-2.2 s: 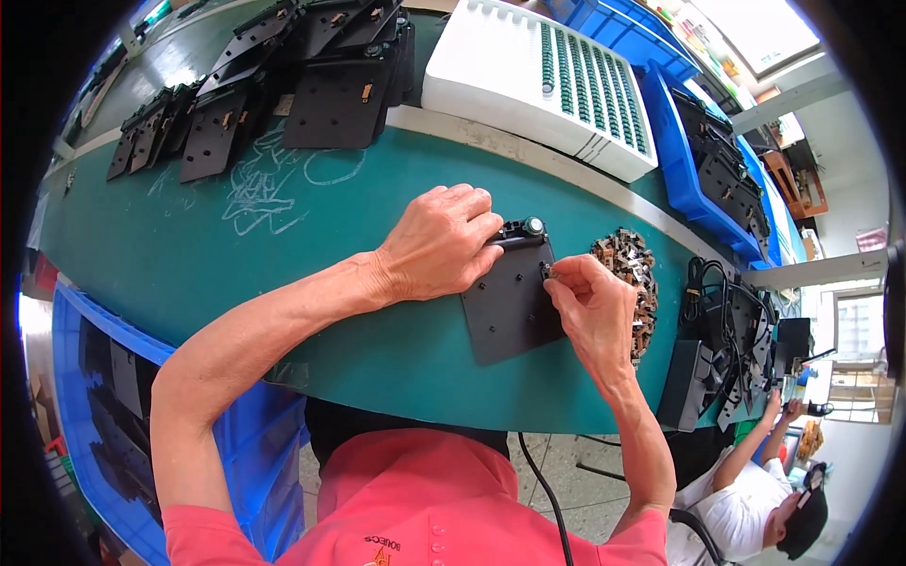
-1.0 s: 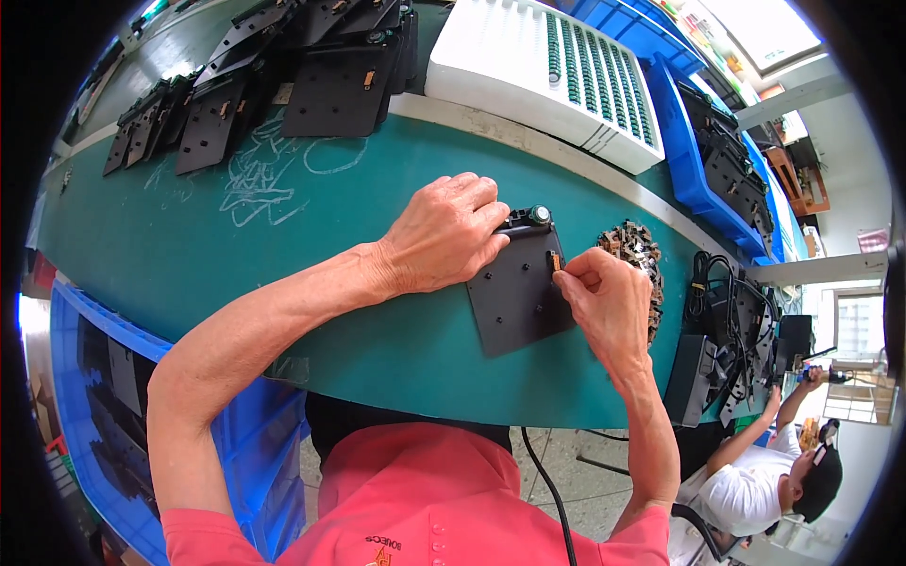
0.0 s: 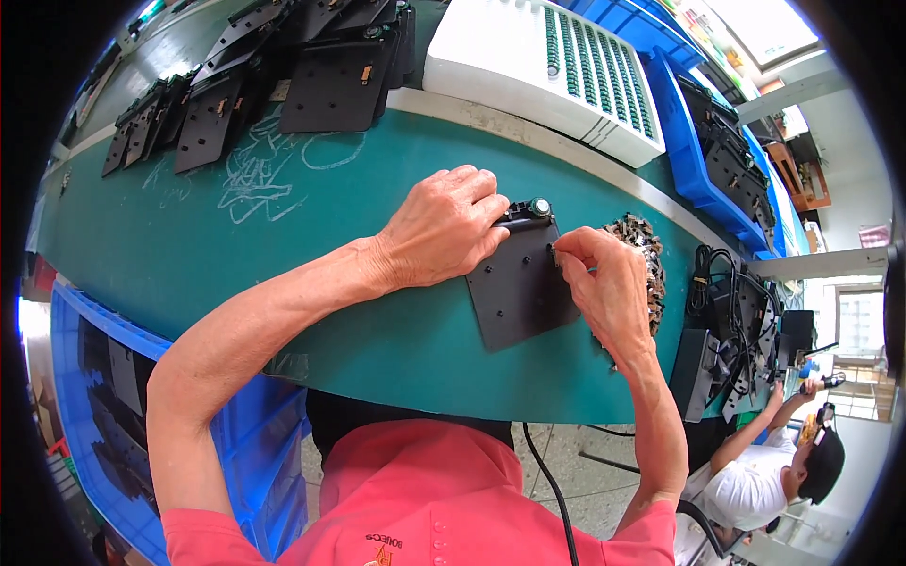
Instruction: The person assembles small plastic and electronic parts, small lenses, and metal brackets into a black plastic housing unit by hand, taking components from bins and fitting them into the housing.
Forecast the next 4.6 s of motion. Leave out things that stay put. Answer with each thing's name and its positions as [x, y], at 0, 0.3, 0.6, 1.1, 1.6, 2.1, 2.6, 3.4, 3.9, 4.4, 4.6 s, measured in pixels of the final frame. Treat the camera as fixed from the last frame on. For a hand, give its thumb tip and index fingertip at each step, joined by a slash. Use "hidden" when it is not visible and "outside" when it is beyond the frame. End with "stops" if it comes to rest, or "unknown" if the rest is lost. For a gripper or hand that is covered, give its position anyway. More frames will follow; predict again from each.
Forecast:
black plastic housing: [514, 276] [515, 275] [515, 275] [518, 268] [522, 264] [530, 267] [659, 259] [762, 221] [756, 213] [769, 222] [769, 222]
small copper metal bracket: [553, 255] [554, 253] [554, 250] [557, 245] [562, 245] [565, 247] [679, 241] [772, 242] [764, 234] hidden hidden
right hand: [566, 256]/[563, 248] [563, 261]/[563, 251] [566, 260]/[563, 250] [571, 252]/[567, 247] [587, 265]/[589, 254] [591, 291]/[585, 271] [707, 298]/[694, 271] [769, 256]/[771, 255] [756, 242]/[757, 243] [769, 240]/[771, 240] [786, 233]/[779, 213]

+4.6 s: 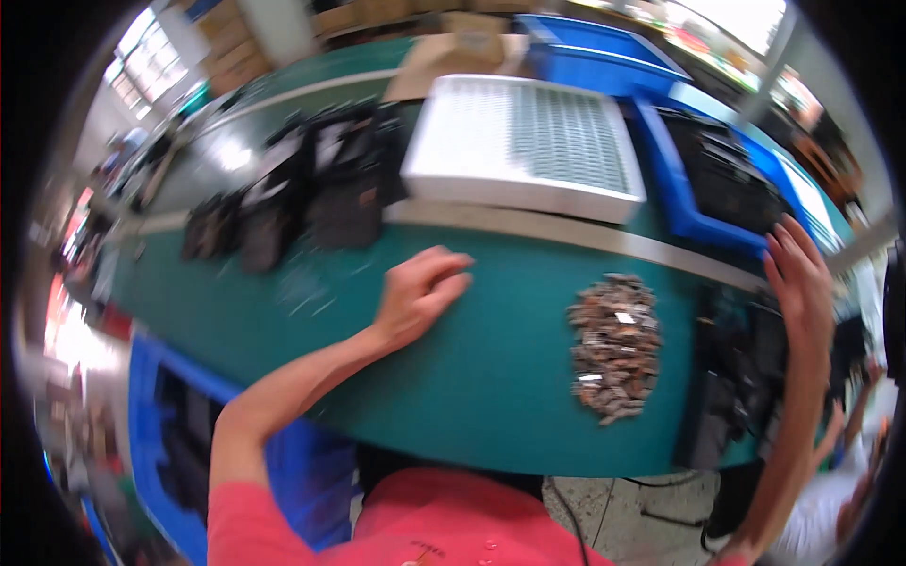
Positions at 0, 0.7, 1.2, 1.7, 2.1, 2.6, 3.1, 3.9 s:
black plastic housing: hidden [200, 408] [210, 402] [284, 361] [448, 346] [472, 343] [480, 343] [480, 343]
left hand: [459, 281]/[465, 268] [182, 388]/[165, 373] [233, 433]/[194, 400] [232, 407]/[352, 302] [395, 353]/[492, 337] [468, 399]/[494, 337] [491, 410]/[506, 353] unknown
right hand: [792, 240]/[785, 219] [467, 339]/[459, 331] [479, 353]/[468, 344] [476, 356]/[470, 317] [513, 325]/[491, 296] [515, 327]/[525, 297] [546, 183]/[541, 178] [533, 146]/[537, 148]

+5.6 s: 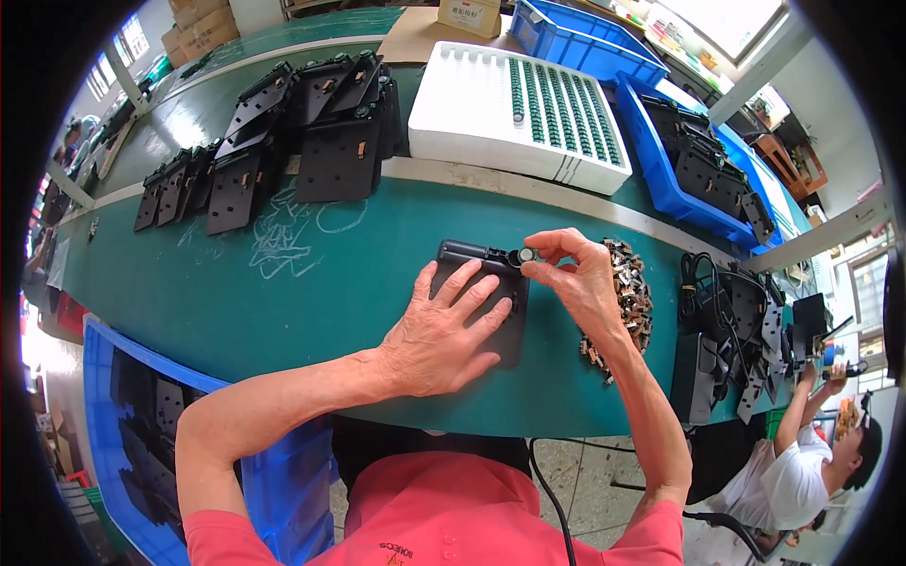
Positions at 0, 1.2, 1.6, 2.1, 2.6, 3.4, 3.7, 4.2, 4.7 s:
small round green lens: [527, 255] [516, 257] [518, 259] [517, 257] [514, 256] stops
right hand: [526, 269]/[526, 245] [517, 268]/[524, 256] [526, 269]/[515, 249] [525, 266]/[520, 248] [545, 269]/[537, 250] [519, 260]/[517, 245] [594, 229]/[592, 211] [585, 269]/[579, 264] [576, 270]/[574, 260]

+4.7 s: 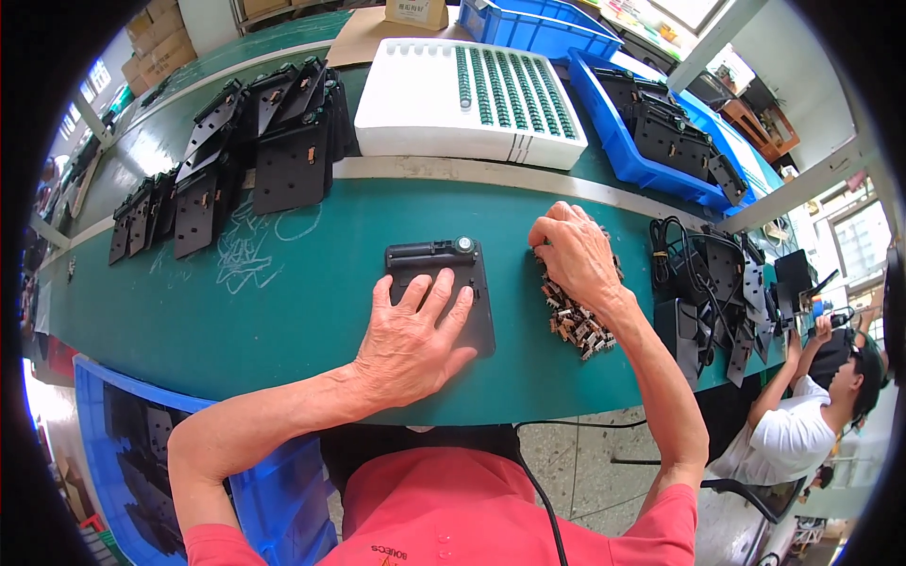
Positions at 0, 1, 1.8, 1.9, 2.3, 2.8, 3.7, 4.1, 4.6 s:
small copper metal bracket: hidden [543, 234] [526, 236] [521, 244] [502, 274] [505, 278] [483, 291] stops
right hand: [541, 249]/[537, 239] [539, 242]/[537, 242] [531, 240]/[530, 233] [525, 243]/[521, 238] [506, 268]/[489, 259] [505, 285]/[495, 265] [488, 304]/[478, 283] stops

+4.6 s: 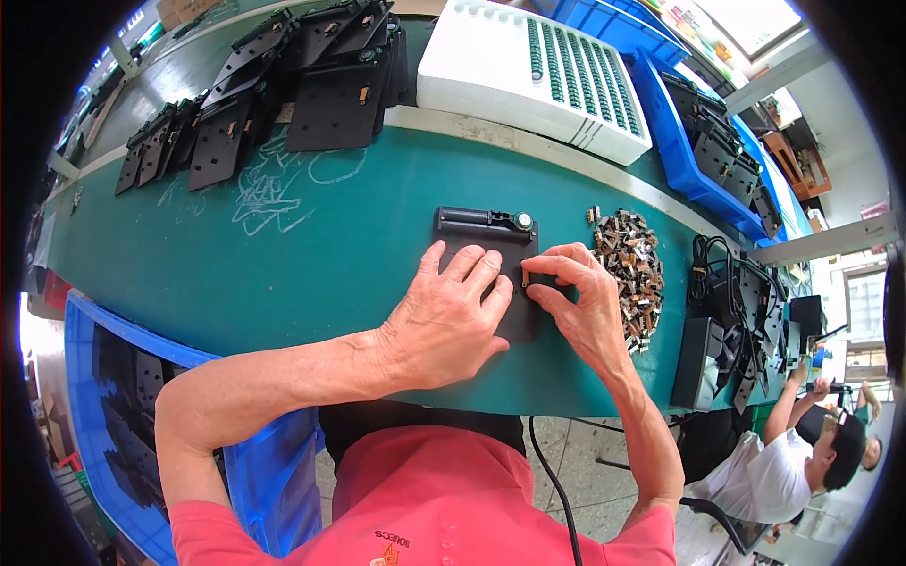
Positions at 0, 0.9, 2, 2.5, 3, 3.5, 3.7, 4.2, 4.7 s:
black plastic housing: [484, 272] [488, 254] [800, 190] [764, 204] [757, 205] [768, 207] stops
small round green lens: [524, 221] [521, 198] [806, 187] [779, 210] [771, 213] hidden hidden hidden hidden
small copper metal bracket: [525, 277] [524, 253] [806, 204] [773, 220] [763, 225] hidden hidden hidden hidden
left hand: [493, 344]/[502, 282] [488, 325]/[515, 255] [470, 321]/[485, 267] [473, 335]/[470, 277] [470, 334]/[472, 279] [482, 322]/[498, 271] [497, 313]/[515, 275] [94, 347]/[85, 336] [111, 393]/[97, 398]
right hand: [532, 294]/[528, 266] [529, 319]/[515, 310] [803, 222]/[798, 219] [768, 220]/[765, 218] [758, 236]/[756, 236] [781, 208]/[770, 197] [740, 147]/[729, 124] [446, 296]/[433, 289] [488, 273]/[474, 269]

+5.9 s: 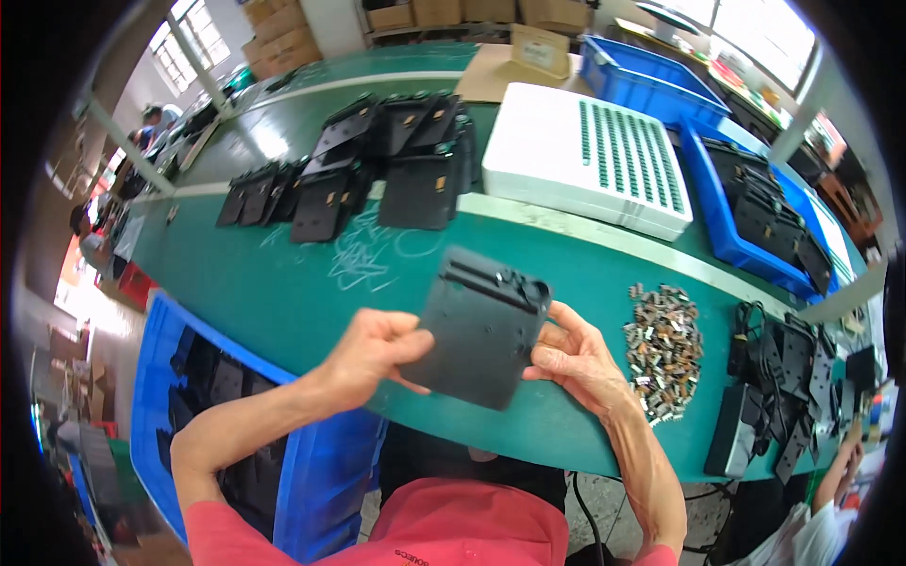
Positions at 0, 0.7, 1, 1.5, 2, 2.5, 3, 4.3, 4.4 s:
black plastic housing: [478, 328] [517, 342] stops
small round green lens: [586, 163] [586, 163] [586, 163] [593, 171] [590, 165] [599, 149] [580, 269] [576, 311] [577, 310]
left hand: [430, 336]/[416, 359] [503, 414]/[530, 348] [507, 417]/[527, 355] [514, 420]/[533, 358] unknown
right hand: [534, 348]/[524, 302] [552, 345]/[568, 309] [599, 281]/[600, 263] [598, 166]/[591, 160] [596, 159]/[595, 158] [600, 151]/[606, 148] [590, 266]/[583, 257] [569, 325]/[574, 300] [570, 324]/[578, 299]

